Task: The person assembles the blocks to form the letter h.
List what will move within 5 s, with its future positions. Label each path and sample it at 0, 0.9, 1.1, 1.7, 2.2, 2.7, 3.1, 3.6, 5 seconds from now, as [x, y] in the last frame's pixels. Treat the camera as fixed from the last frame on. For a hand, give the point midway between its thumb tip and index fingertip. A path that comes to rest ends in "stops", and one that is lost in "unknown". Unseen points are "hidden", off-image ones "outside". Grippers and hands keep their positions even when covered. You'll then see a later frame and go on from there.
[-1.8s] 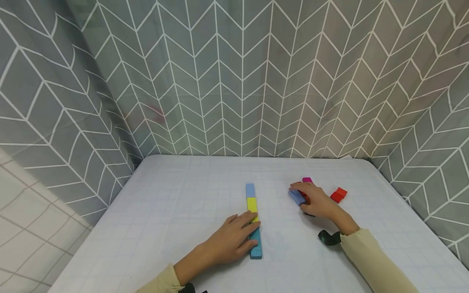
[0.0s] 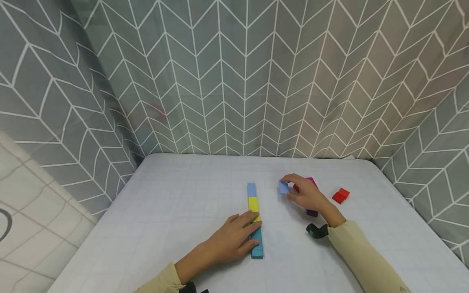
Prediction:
light blue block: [284, 187] [268, 179] [265, 177] [257, 176] [253, 177] stops
right hand: [283, 189] [267, 181] [263, 179] [256, 179] [252, 179] stops

